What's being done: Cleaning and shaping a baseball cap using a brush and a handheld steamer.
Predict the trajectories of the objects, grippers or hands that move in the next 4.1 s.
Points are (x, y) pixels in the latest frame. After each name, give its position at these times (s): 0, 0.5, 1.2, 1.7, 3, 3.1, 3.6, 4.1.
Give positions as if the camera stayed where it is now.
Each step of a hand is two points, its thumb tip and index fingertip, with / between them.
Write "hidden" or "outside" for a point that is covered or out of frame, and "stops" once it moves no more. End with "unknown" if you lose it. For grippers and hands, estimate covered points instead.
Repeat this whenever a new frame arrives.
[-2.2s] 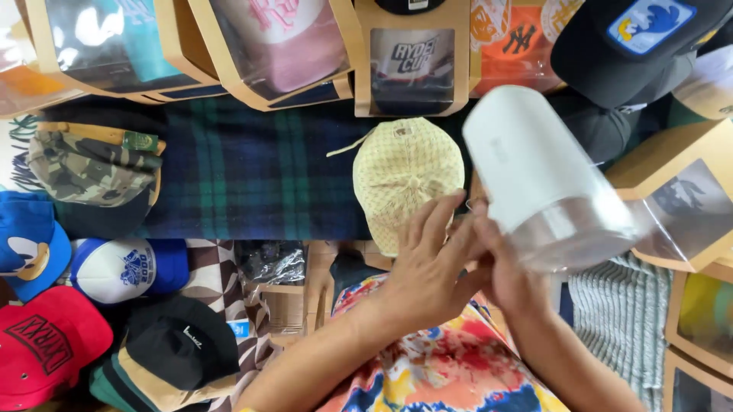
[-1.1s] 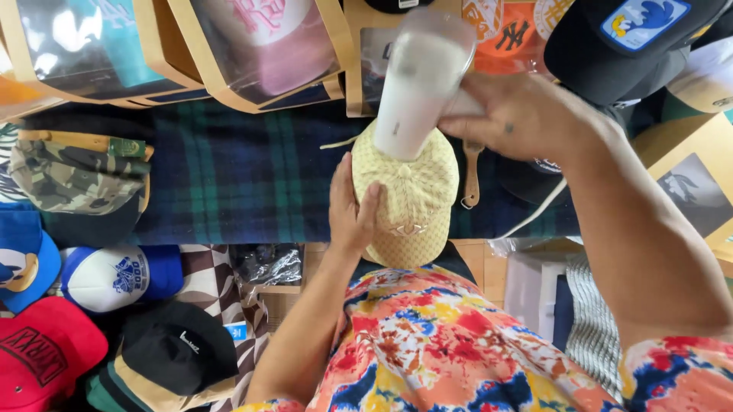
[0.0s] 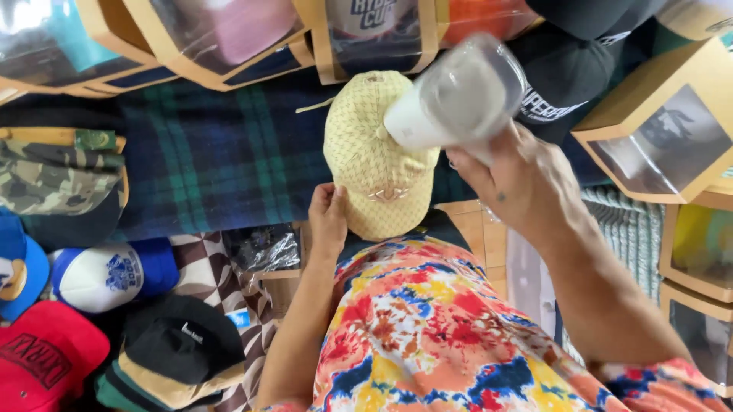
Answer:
pale yellow patterned baseball cap: (380, 154) (377, 154) (382, 148) (384, 135) (382, 136) (378, 137) (385, 158) (379, 147)
white handheld steamer: (456, 97) (473, 116) (487, 122) (457, 30) (427, 41) (419, 42) (402, 45) (528, 104)
left hand: (336, 186)/(339, 187) (338, 184)/(342, 185) (330, 185)/(321, 168) (389, 165)/(358, 128) (386, 164)/(357, 127) (384, 164)/(350, 127) (350, 199)/(354, 206) (344, 203)/(337, 197)
right hand: (444, 149)/(484, 133) (461, 164)/(494, 159) (494, 142)/(486, 151) (464, 87)/(479, 51) (437, 101)/(454, 51) (434, 105)/(463, 68) (422, 103)/(437, 55) (525, 147)/(524, 142)

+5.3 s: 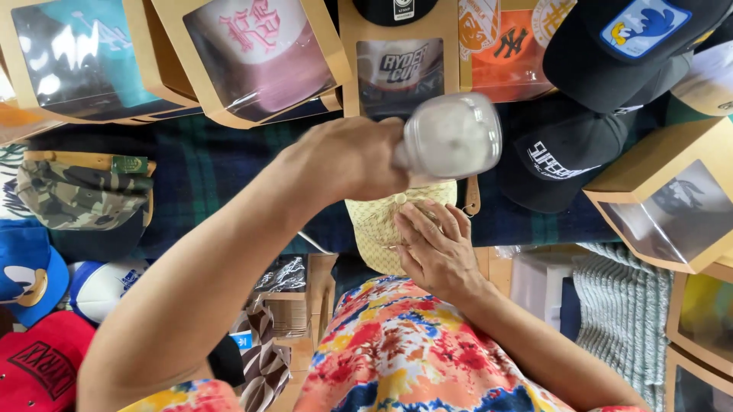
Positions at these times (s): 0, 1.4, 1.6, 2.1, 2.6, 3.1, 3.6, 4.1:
pale yellow patterned baseball cap: (389, 217) (398, 202) (399, 202) (397, 183) (398, 195) (398, 202) (401, 192) (401, 195)
white handheld steamer: (449, 137) (296, 175) (310, 242) (362, 252) (353, 279) (343, 286) (460, 289) (461, 278)
left hand: (417, 175)/(393, 150) (299, 211)/(294, 210) (319, 269)/(315, 264) (361, 291)/(335, 261) (356, 280)/(323, 259) (353, 312)/(310, 290) (404, 320)/(376, 274) (361, 241)/(365, 238)
right hand: (397, 244)/(393, 216) (412, 168)/(407, 136) (408, 171)/(409, 139) (409, 173)/(409, 140) (411, 171)/(410, 138) (425, 191)/(425, 175) (485, 339)/(482, 287) (486, 313)/(484, 290)

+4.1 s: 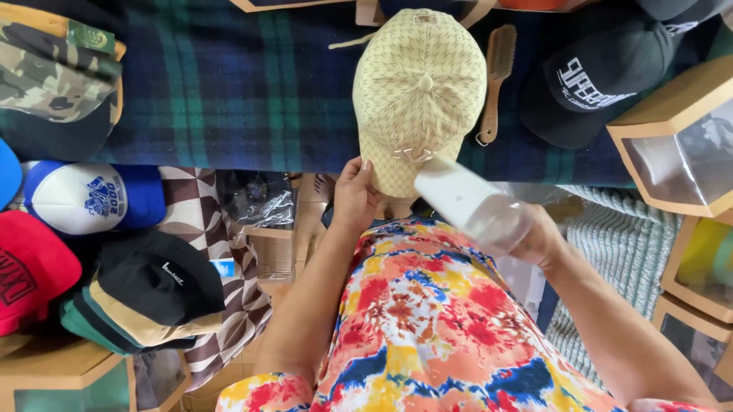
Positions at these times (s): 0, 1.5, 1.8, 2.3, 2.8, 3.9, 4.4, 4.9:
white handheld steamer: (472, 204) (498, 186) (489, 146) (493, 199) (493, 147) (578, 30) (614, 152) (234, 121)
left hand: (364, 161)/(368, 159) (365, 155)/(370, 159) (365, 160)/(371, 162) (365, 161)/(371, 163) (366, 159)/(372, 163) (370, 160)/(377, 166) (356, 182)/(354, 175) (256, 185)/(244, 143)
right hand: (496, 240)/(495, 218) (498, 209)/(502, 191) (490, 203)/(490, 191) (488, 206)/(498, 189) (496, 196)/(503, 184) (568, 79)/(562, 103) (566, 193)/(549, 190) (306, 247)/(292, 211)

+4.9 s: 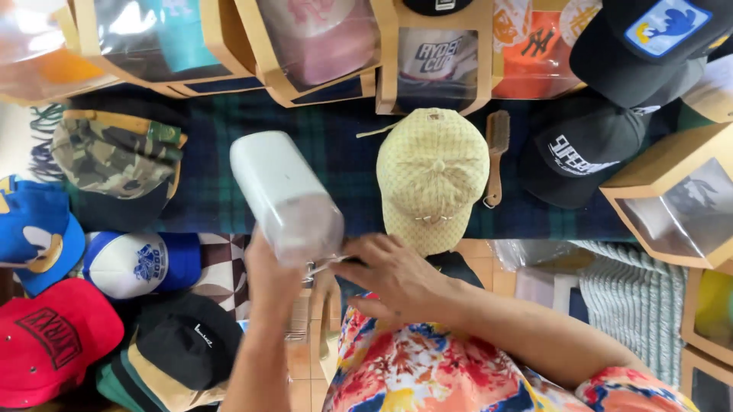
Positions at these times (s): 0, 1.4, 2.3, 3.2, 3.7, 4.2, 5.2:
white handheld steamer: (286, 197) (274, 148) stops
cardboard window box with gray cap: (676, 200) (676, 200) outside outside hidden hidden hidden
black cap with blue bird patch: (644, 46) (644, 46) (644, 46) (644, 46) (644, 46) (645, 39) (589, 145)
black cap with white lettering: (582, 149) (582, 149) (582, 149) (582, 149) (582, 149) (606, 142) hidden
left hand: (299, 247)/(290, 213) (559, 214)/(555, 208) (725, 148)/(707, 100) (69, 48)/(63, 52) (535, 122)/(532, 98) (611, 45)/(552, 49) (557, 195)/(543, 184)
right hand: (345, 300)/(332, 269) (612, 200)/(616, 194) unknown

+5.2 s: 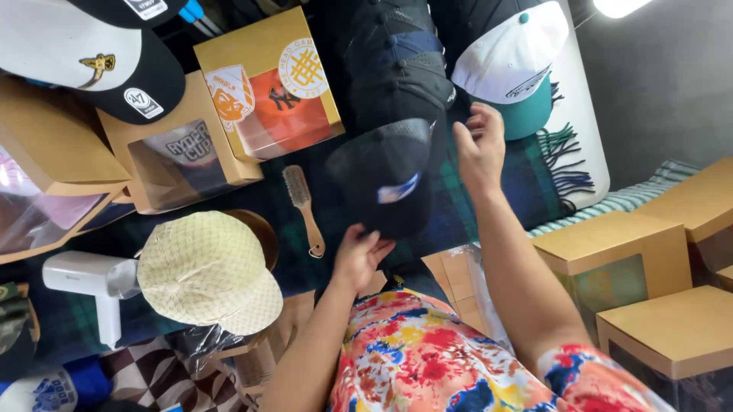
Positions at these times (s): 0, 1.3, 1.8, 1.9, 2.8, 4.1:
pale yellow patterned baseball cap: (208, 271) (208, 271) (208, 271) (202, 273) (193, 333) (426, 218)
black cap with blue bird patch: (384, 177) (417, 116) (418, 106) stops
left hand: (376, 233)/(362, 224) (389, 175)/(374, 157) (150, 284)/(142, 274) (159, 277)/(162, 261) (143, 312)/(152, 315) (429, 193)/(421, 161)
right hand: (461, 124)/(476, 103) (429, 156)/(448, 127) (263, 255)/(270, 220) (241, 251)/(257, 218) (277, 290)/(273, 299) (434, 166)/(431, 164)

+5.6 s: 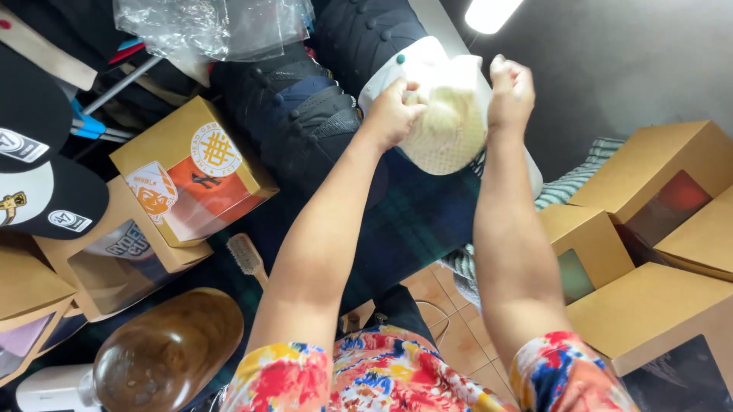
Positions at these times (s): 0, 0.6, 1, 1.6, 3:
pale yellow patterned baseball cap: (444, 126) (426, 123) (450, 135) (344, 248) (332, 250)
white cap with green brim: (407, 69) (407, 69) (404, 93) (451, 113) (268, 142)
left hand: (426, 107)/(417, 89) (394, 96)/(392, 84) (421, 143)/(431, 136) (287, 254)/(287, 244) (236, 189)/(233, 174)
right hand: (496, 64)/(496, 70) (438, 139)/(447, 142) (481, 106)/(479, 96) (496, 113)/(482, 116) (388, 81)/(368, 33)

